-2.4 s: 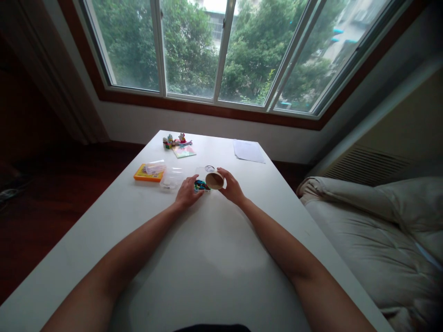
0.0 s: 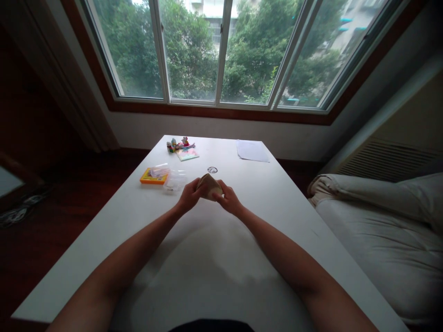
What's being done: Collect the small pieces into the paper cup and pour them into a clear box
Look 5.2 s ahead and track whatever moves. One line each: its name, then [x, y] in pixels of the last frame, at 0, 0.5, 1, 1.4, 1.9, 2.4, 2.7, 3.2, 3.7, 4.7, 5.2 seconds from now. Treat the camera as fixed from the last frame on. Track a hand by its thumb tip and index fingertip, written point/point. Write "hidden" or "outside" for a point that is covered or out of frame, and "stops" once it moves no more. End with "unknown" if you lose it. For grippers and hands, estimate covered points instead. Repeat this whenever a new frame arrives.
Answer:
paper cup: [210, 186] [96, 174] hidden hidden hidden hidden hidden hidden hidden hidden hidden
small clear box with teal base: hidden [203, 189] [203, 189] [203, 189] [200, 188] [194, 180] [191, 177] [193, 178] [190, 177] stops
bunch of small colorful pieces: [202, 187] [202, 187] [202, 187] [202, 187] [201, 187] [194, 180] [191, 177] [193, 178] [190, 176] stops
left hand: [208, 186]/[206, 189] [102, 176]/[97, 174] [110, 185]/[109, 185] [184, 186]/[187, 183] [196, 192]/[199, 188] [187, 187]/[191, 178] [175, 178]/[170, 169] [160, 174]/[157, 168] [175, 180]/[169, 173] [192, 189]/[195, 183] [209, 208]/[209, 190]
right hand: [212, 194]/[212, 188] [224, 183]/[222, 186] [217, 188]/[216, 181] [207, 192]/[205, 179] [207, 195]/[203, 189] [203, 186]/[197, 181] [201, 185]/[195, 178] [202, 184]/[199, 179] [201, 187]/[197, 177] [204, 184]/[203, 182] [212, 210]/[213, 193]

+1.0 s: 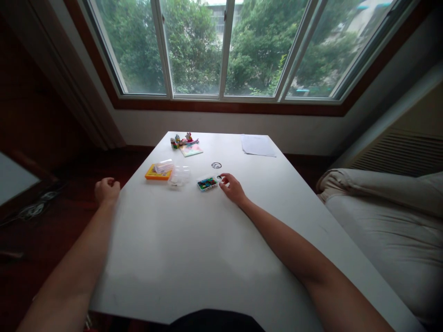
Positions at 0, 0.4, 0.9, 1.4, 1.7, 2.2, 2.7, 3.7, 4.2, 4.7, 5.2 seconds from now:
small clear box with teal base: [207, 184] [207, 184] [205, 183] [198, 176] [195, 173] [197, 174] [194, 173] stops
bunch of small colorful pieces: [206, 184] [206, 184] [205, 183] [198, 175] [195, 172] [197, 174] [194, 172] stops
left hand: [117, 182]/[115, 181] [188, 181]/[191, 178] [200, 188]/[203, 184] [191, 183]/[195, 174] [179, 174]/[174, 165] [164, 170]/[161, 165] [179, 176]/[173, 169] [196, 184]/[199, 178] [213, 203]/[213, 185] [212, 205]/[213, 187] unknown
right hand: [221, 184]/[220, 176] [211, 188]/[209, 174] [211, 190]/[207, 185] [207, 181]/[201, 176] [205, 181]/[199, 174] [206, 180]/[203, 175] [205, 183]/[201, 173] [208, 180]/[207, 177] [216, 205]/[217, 188] stops

